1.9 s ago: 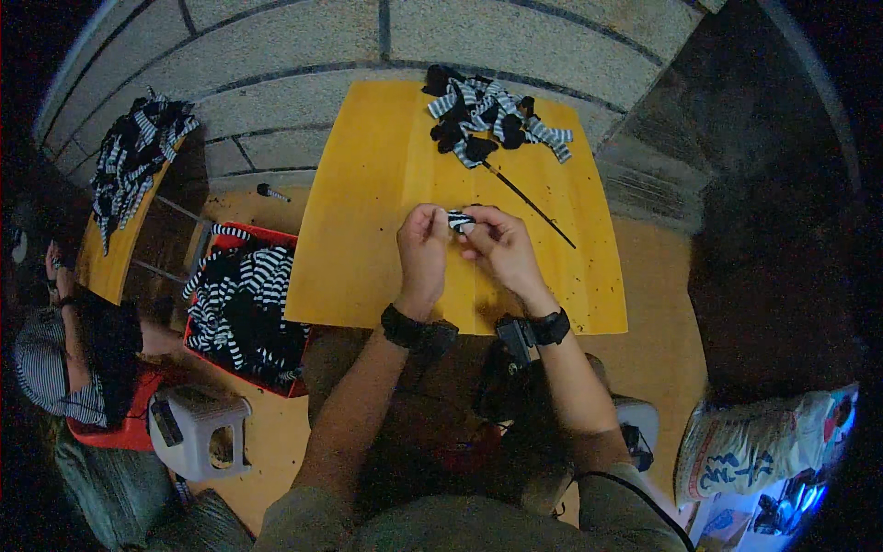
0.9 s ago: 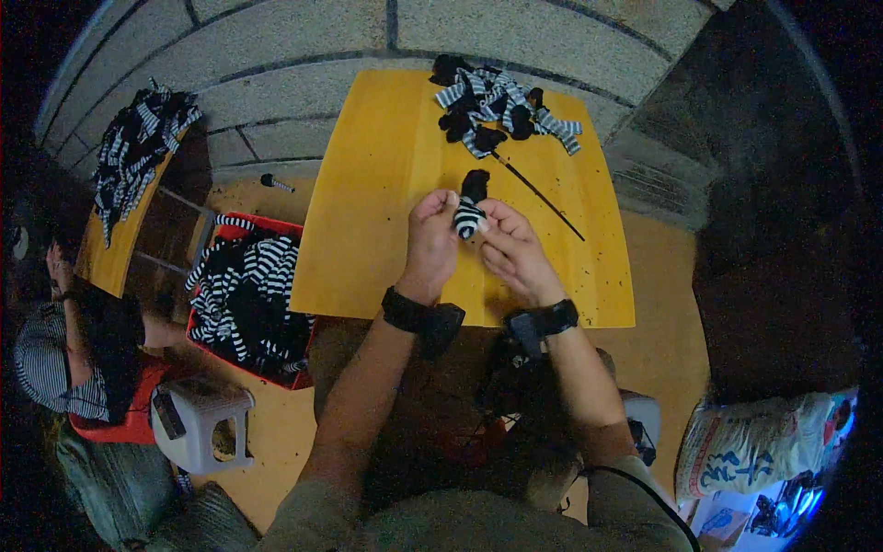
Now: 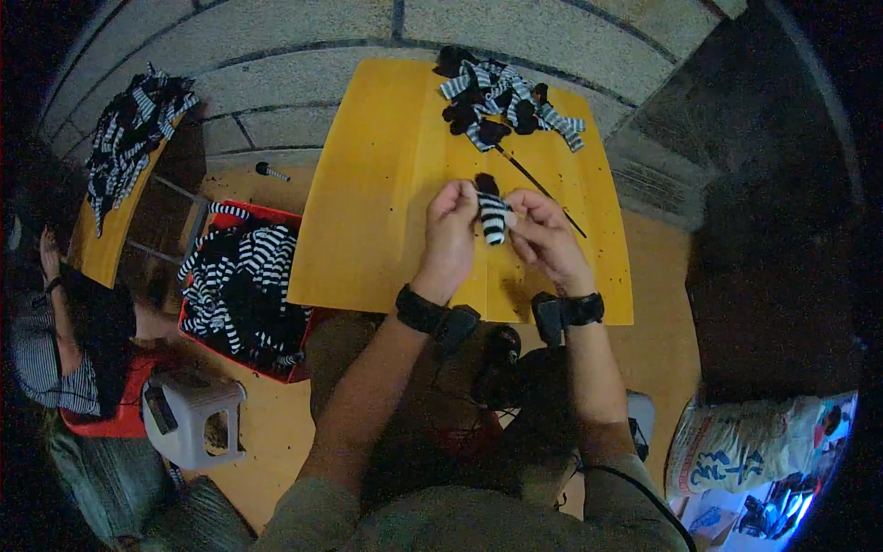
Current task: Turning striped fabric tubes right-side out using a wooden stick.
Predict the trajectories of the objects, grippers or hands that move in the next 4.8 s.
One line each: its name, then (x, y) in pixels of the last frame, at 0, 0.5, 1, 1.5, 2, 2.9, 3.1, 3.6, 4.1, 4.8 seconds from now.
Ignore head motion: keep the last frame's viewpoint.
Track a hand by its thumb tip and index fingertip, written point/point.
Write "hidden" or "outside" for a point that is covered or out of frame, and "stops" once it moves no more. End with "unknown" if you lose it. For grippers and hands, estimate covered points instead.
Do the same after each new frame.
black-and-white striped fabric tube with black foot: (491, 214) (474, 230) (484, 223) (481, 254) (482, 227) (435, 199) (437, 203) (451, 218) (396, 191) (362, 183)
thin dark wooden stick: (539, 188) (539, 188) (539, 188) (539, 188) (539, 188) (539, 188) (539, 188) (539, 188) (539, 188) (517, 182)
left hand: (473, 181)/(483, 191) (467, 192)/(474, 203) (463, 185)/(473, 194) (486, 200)/(489, 209) (485, 203)/(484, 196) (467, 171)/(477, 211) (453, 166)/(471, 197) (432, 161)/(451, 211) (358, 149)/(382, 171) (322, 155)/(350, 155)
right hand: (508, 220)/(500, 210) (497, 234)/(489, 221) (496, 222)/(499, 213) (499, 235)/(494, 229) (502, 215)/(516, 208) (560, 187)/(481, 165) (557, 181)/(480, 165) (568, 188)/(473, 170) (511, 191)/(508, 179) (548, 209)/(547, 209)

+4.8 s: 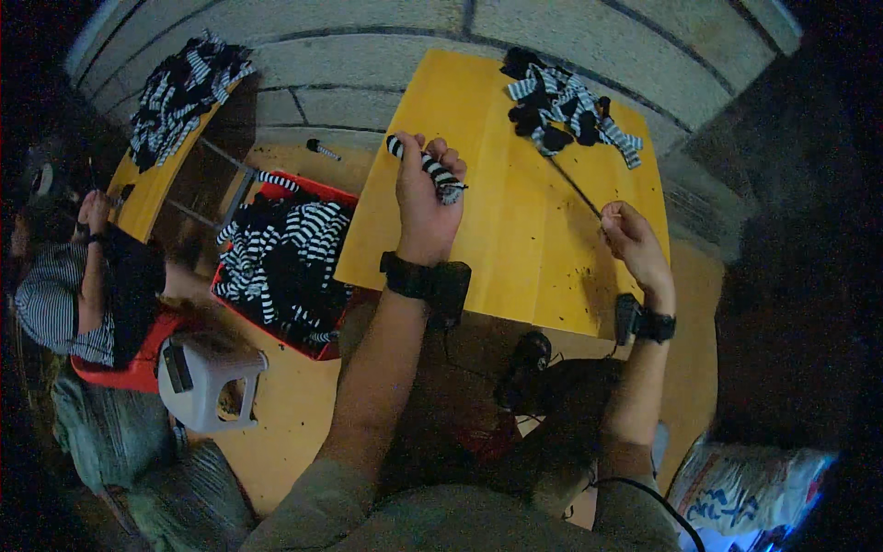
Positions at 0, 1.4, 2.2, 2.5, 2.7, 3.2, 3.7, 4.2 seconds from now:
black-and-white striped fabric tube with black foot: (433, 170) (456, 176) (453, 194) (430, 178) (444, 181) (451, 187) (445, 185) (426, 173)
thin dark wooden stick: (579, 192) (517, 218) (499, 228) (501, 218) (502, 222) (512, 231) (504, 218) (487, 219)
left hand: (396, 135)/(423, 139) (403, 118)/(428, 137) (392, 116)/(418, 148) (363, 126)/(388, 138) (385, 121)/(409, 138) (414, 115)/(428, 151) (392, 120)/(405, 143) (387, 117)/(404, 151)
right hand: (607, 224)/(605, 223) (537, 234)/(534, 224) (510, 245)/(508, 244) (530, 243)/(528, 235) (526, 247)/(526, 238) (531, 249)/(530, 240) (529, 245)/(527, 229) (522, 245)/(522, 233)

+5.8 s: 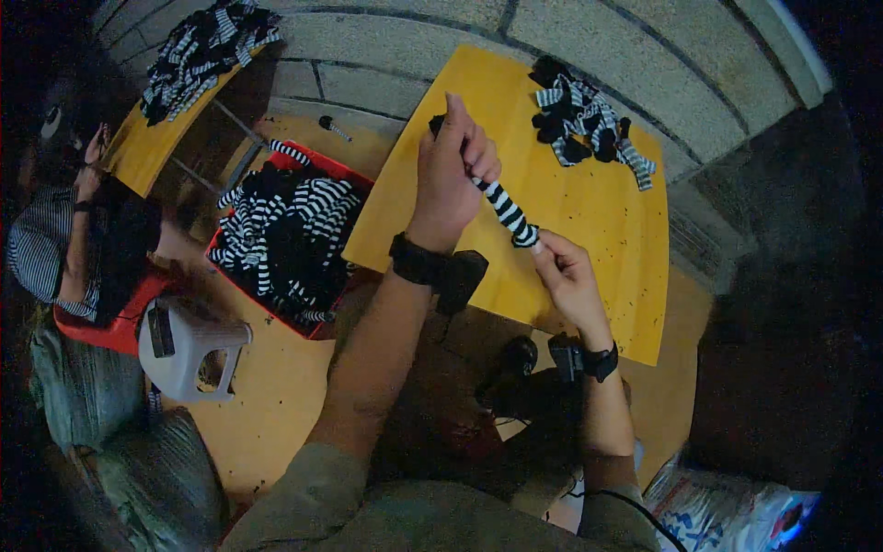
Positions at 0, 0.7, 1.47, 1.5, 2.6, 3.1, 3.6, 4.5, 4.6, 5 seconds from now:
black-and-white striped fabric tube with black foot: (493, 195) (507, 164) (563, 153) (560, 152) (586, 150) (594, 161) (549, 161) (584, 168) (591, 170) (564, 154)
left hand: (450, 99)/(466, 136) (459, 105)/(485, 95) (531, 84)/(558, 84) (524, 85)/(550, 81) (562, 98)/(584, 108) (577, 123)/(593, 146) (534, 74)/(560, 87) (563, 102)/(576, 108) (581, 128)/(593, 132) (526, 77)/(545, 83)
right hand: (532, 253)/(525, 246) (554, 235)/(546, 245) (598, 232)/(580, 249) (597, 233)/(580, 252) (609, 236)/(591, 252) (598, 245)/(585, 253) (593, 246)/(576, 261) (601, 242)/(576, 243) (600, 240)/(572, 244) (594, 243)/(566, 249)

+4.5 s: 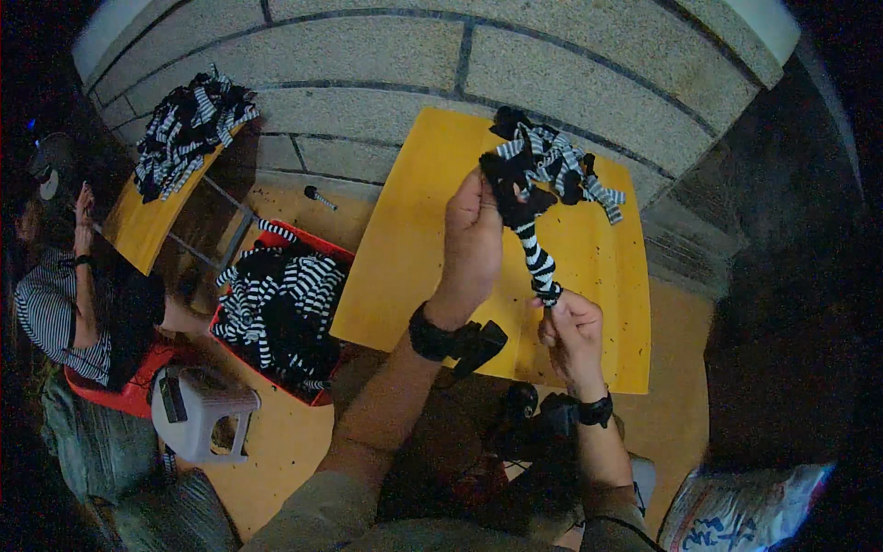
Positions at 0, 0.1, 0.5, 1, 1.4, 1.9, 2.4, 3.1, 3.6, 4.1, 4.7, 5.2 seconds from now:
black-and-white striped fabric tube with black foot: (528, 236) (536, 236) (506, 226) (539, 228) (521, 237) (531, 219) (499, 229) (517, 227) (472, 198) (530, 226) (533, 249) (309, 259)
thin dark wooden stick: hidden hidden hidden hidden hidden (560, 311) hidden hidden (556, 261) hidden hidden (572, 263)
left hand: (498, 178)/(511, 181) (521, 198)/(532, 199) (458, 163)/(479, 163) (488, 163)/(510, 157) (480, 174)/(499, 187) (509, 181)/(517, 173) (475, 158)/(510, 181) (506, 172)/(530, 190) (429, 153)/(463, 150) (490, 176)/(513, 182) (475, 229)/(490, 218) (281, 265)/(287, 264)
right hand: (556, 300)/(534, 304) (554, 299)/(530, 305) (550, 301)/(525, 311) (573, 296)/(555, 314) (549, 302)/(529, 315) (566, 294)/(552, 311) (561, 298)/(546, 320) (558, 293)/(547, 304) (579, 292)/(581, 289) (590, 266)/(582, 262) (598, 262)/(591, 251) (551, 277)/(534, 279)

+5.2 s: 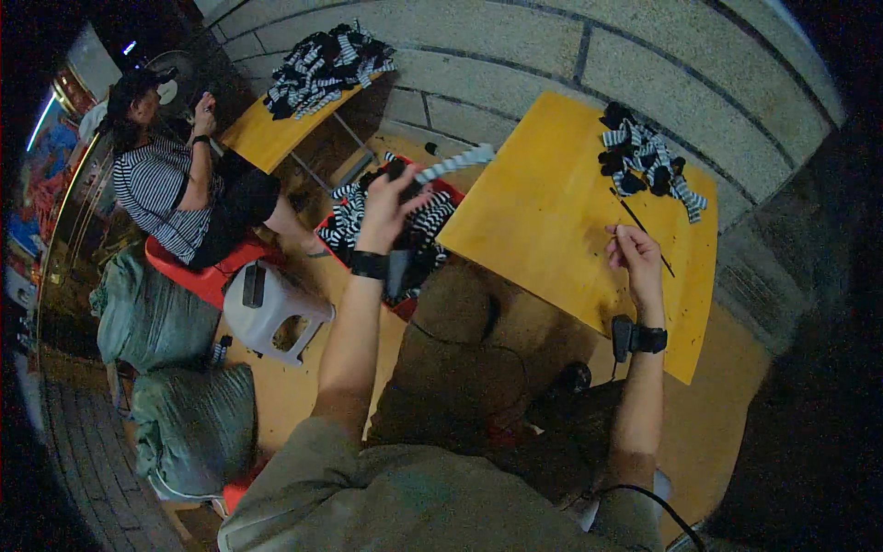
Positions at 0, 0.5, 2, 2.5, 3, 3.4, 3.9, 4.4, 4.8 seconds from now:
black-and-white striped fabric tube with black foot: hidden hidden (620, 198) (622, 216) (623, 211) (615, 214) (623, 220) (614, 215) (617, 223)
left hand: (412, 169)/(415, 171) (504, 148)/(513, 145) (568, 174)/(571, 171) (614, 214)/(613, 210) (622, 224)/(618, 214) (608, 219)/(608, 215) (614, 222)/(627, 221) (621, 236)/(630, 232) (612, 210)/(614, 217)
right hand: (625, 228)/(612, 230) (636, 229)/(625, 235) (665, 228)/(661, 215) (635, 226)/(629, 209) (625, 223)/(625, 219) (622, 223)/(619, 221) (639, 225)/(635, 215) (631, 230)/(630, 217) (624, 234)/(618, 227)

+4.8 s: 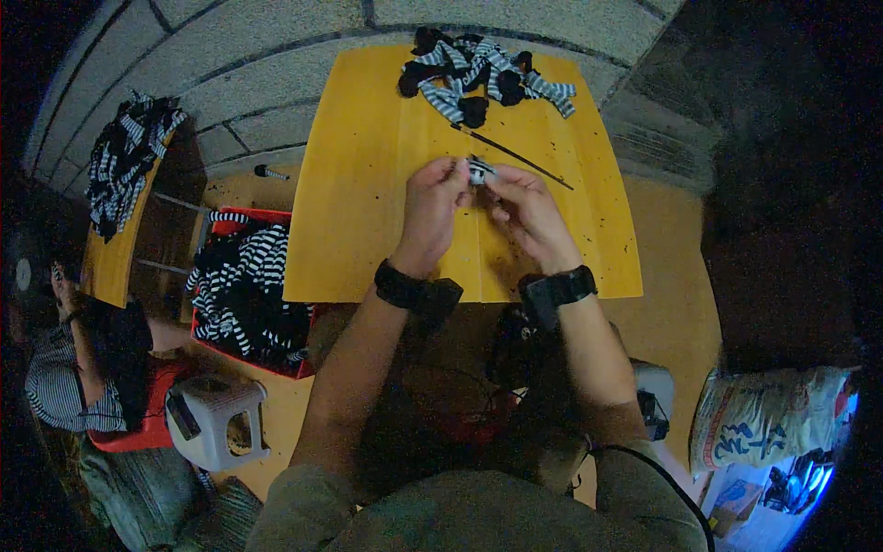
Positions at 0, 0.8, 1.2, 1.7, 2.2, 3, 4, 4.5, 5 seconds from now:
black-and-white striped fabric tube with black foot: (477, 171) (475, 179) (485, 182) (483, 201) (472, 192) (486, 194) (440, 161) (411, 173) (441, 172)
left hand: (463, 159)/(471, 166) (456, 162)/(459, 166) (455, 161)/(463, 167) (475, 167)/(480, 176) (467, 166)/(467, 172) (474, 174)/(477, 174) (465, 142)/(477, 159) (364, 124)/(392, 149) (442, 131)/(449, 171)
right hand: (492, 180)/(481, 175) (500, 183)/(484, 184) (507, 157)/(492, 156) (509, 194)/(495, 200) (503, 196)/(483, 190) (516, 195)/(491, 183) (505, 169)/(463, 153) (457, 199)/(439, 194) (425, 235)/(444, 219)

